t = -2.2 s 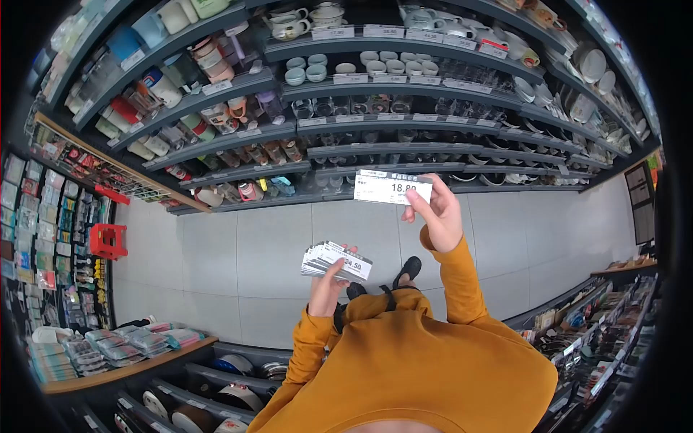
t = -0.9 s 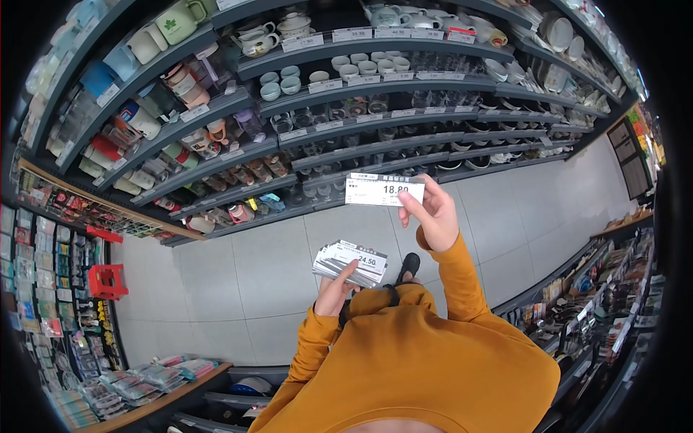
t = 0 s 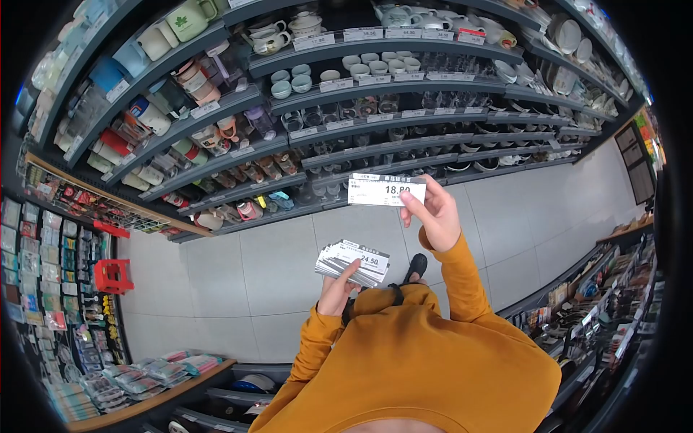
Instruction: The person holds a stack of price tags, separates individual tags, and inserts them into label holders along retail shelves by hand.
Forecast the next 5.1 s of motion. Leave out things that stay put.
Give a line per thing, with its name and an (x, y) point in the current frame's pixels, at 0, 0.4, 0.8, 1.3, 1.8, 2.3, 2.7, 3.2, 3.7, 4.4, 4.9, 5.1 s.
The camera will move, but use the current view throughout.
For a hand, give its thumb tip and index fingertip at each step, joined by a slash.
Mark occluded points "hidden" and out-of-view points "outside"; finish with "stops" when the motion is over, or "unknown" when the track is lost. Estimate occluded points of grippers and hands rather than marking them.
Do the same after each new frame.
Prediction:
white 18.80 price tag: (387, 191) (387, 188) (391, 186) (387, 183) (391, 181) (404, 178) (423, 171) (454, 149) (490, 125) (481, 122) (368, 160) (271, 193)
white 24.50 price tag: (364, 258) (364, 256) (366, 254) (365, 251) (369, 250) (381, 249) (393, 242) (419, 219) (472, 185) (471, 178) (373, 222) (304, 252)
stack of price tags: (352, 263) (353, 262) (355, 260) (354, 258) (357, 255) (368, 252) (380, 246) (408, 223) (463, 189) (465, 183) (363, 230) (295, 262)
left hand: (356, 262)/(356, 256) (357, 260)/(356, 255) (359, 257)/(358, 252) (359, 256)/(357, 249) (362, 254)/(361, 246) (374, 252)/(372, 243) (386, 245)/(384, 239) (415, 221)/(412, 217) (468, 187)/(463, 185) (469, 180)/(462, 178) (366, 229)/(363, 222) (298, 261)/(297, 252)
right hand: (404, 199)/(402, 193) (404, 195)/(403, 191) (408, 193)/(405, 188) (405, 190)/(402, 187) (408, 188)/(405, 185) (422, 185)/(419, 182) (440, 179)/(436, 177) (469, 156)/(465, 155) (502, 131)/(497, 129) (494, 126)/(486, 121) (391, 161)/(381, 156) (291, 191)/(284, 186)

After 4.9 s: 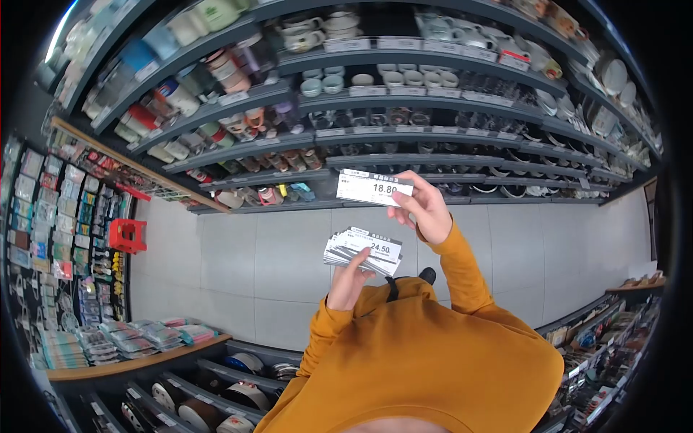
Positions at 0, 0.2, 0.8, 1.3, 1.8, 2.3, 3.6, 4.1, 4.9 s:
white 18.80 price tag: (375, 188) (282, 204) (217, 178) (189, 148) (167, 147) (136, 167) (269, 314) (376, 340) (513, 163)
white 24.50 price tag: (374, 245) (301, 262) (238, 244) (200, 205) (184, 199) (161, 215) (245, 314) (336, 337) (450, 214)
stack of price tags: (363, 251) (292, 269) (231, 252) (196, 213) (180, 204) (157, 218) (240, 302) (336, 325) (444, 206)
left hand: (365, 252)/(365, 242) (294, 269)/(296, 260) (230, 248)/(235, 242) (195, 210)/(199, 207) (178, 204)/(184, 201) (157, 216)/(162, 215) (240, 306)/(257, 304) (337, 332)/(351, 333) (451, 206)/(457, 208)
right hand: (397, 194)/(389, 186) (293, 208)/(288, 201) (218, 176)/(217, 173) (186, 141)/(187, 142) (161, 146)/(164, 146) (129, 168)/(133, 166) (269, 335)/(269, 326) (373, 361)/(383, 356) (529, 175)/(531, 170)

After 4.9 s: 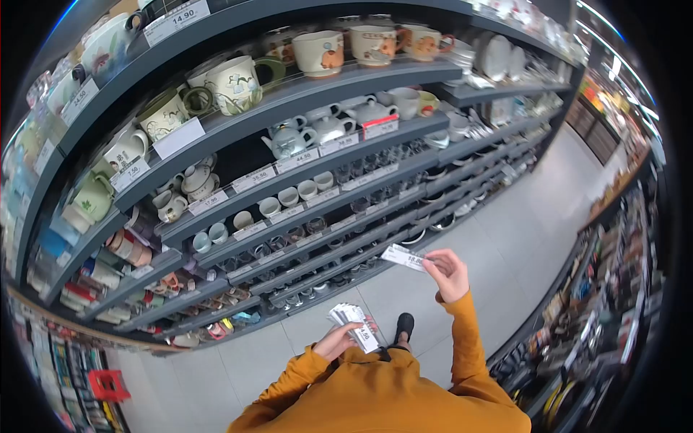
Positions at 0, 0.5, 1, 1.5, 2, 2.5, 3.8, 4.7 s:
white 18.80 price tag: (406, 258) (372, 59) (351, 55) (335, 59) (333, 63) (335, 74) stops
white 24.50 price tag: (363, 330) (438, 255) (428, 253) (441, 246) (439, 246) (439, 245) (471, 154) (479, 158)
stack of price tags: (354, 326) (429, 258) (420, 257) (434, 250) (432, 250) (433, 250) (466, 224) (470, 237)
left hand: (360, 324)/(369, 319) (436, 253)/(435, 242) (424, 250)/(419, 242) (438, 244)/(432, 237) (437, 242)/(431, 236) (436, 243)/(433, 238) (472, 218)/(464, 215) (476, 232)/(467, 228)
right hand: (426, 265)/(427, 256) (400, 59)/(397, 53) (376, 48)/(368, 44) (357, 49)/(349, 46) (357, 54)/(348, 49) (412, 77)/(403, 69) (486, 155)/(484, 157) (494, 156)/(493, 160)

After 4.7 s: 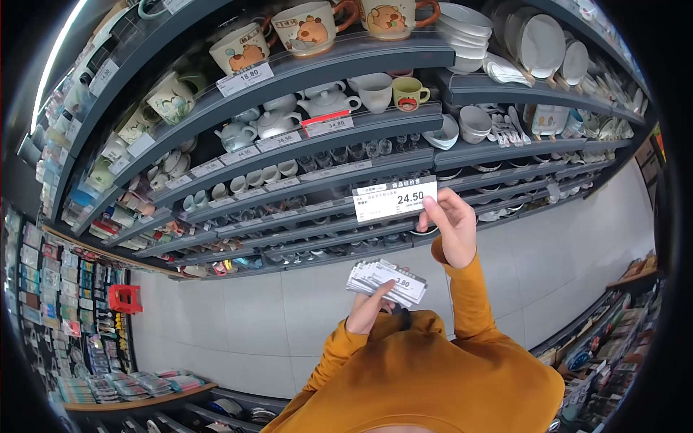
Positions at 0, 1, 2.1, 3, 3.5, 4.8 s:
white 24.50 price tag: (395, 200) (419, 198) (412, 207) (378, 236) (285, 280) (229, 343)
stack of price tags: (387, 284) (392, 288) (385, 295) (365, 312) (297, 333) (257, 367)
left hand: (392, 282)/(395, 269) (401, 282)/(407, 278) (393, 290)/(397, 284) (371, 306)/(379, 300) (299, 329)/(308, 322) (257, 365)/(266, 358)
right hand: (426, 203)/(423, 208) (447, 202)/(444, 207) (439, 211)/(433, 216) (406, 239)/(401, 242) (306, 286)/(304, 288) (245, 353)/(245, 352)

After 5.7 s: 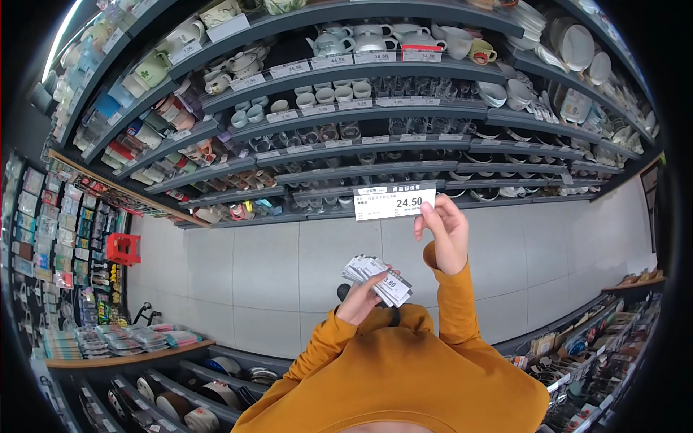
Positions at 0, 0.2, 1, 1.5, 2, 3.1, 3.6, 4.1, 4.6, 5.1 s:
white 24.50 price tag: (394, 201) (399, 196) (399, 186) (399, 180) (386, 176) (232, 146) (202, 147) (200, 143) (201, 142) (195, 143)
stack of price tags: (377, 280) (379, 277) (378, 268) (377, 262) (368, 258) (243, 216) (227, 216) (221, 209) stops
left hand: (383, 274)/(390, 268) (386, 270)/(392, 264) (384, 262)/(390, 256) (383, 256)/(389, 252) (375, 251)/(381, 247) (244, 210)/(255, 208) (226, 209)/(237, 207) (220, 204)/(230, 201) stops

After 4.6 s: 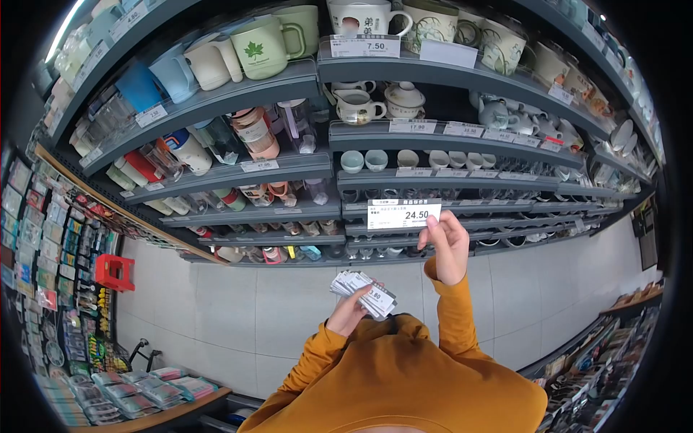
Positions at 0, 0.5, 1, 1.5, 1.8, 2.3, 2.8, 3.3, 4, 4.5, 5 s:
white 24.50 price tag: (404, 215) (398, 216) (394, 221) (378, 222) (364, 220) (371, 223) (414, 306) (468, 375) (481, 311) (476, 259) (524, 235)
stack of price tags: (363, 294) (361, 296) (362, 298) (352, 306) (347, 305) (354, 305) (379, 352) (408, 397) (419, 330) (420, 293) (470, 275)
left hand: (368, 288)/(374, 281) (366, 291)/(371, 284) (365, 294)/(372, 287) (353, 301)/(362, 293) (346, 298)/(357, 289) (348, 296)/(368, 289) (379, 344)/(399, 343) (414, 399)/(423, 399) (428, 329)/(435, 331) (428, 292)/(436, 296) (479, 273)/(481, 274)
right hand: (429, 221)/(424, 224) (425, 223)/(420, 226) (422, 227)/(417, 230) (407, 229)/(403, 232) (395, 226)/(390, 230) (402, 234)/(397, 237) (440, 317)/(434, 317) (479, 389)/(474, 386) (497, 323)/(500, 320) (488, 258)/(495, 250) (536, 234)/(536, 226)

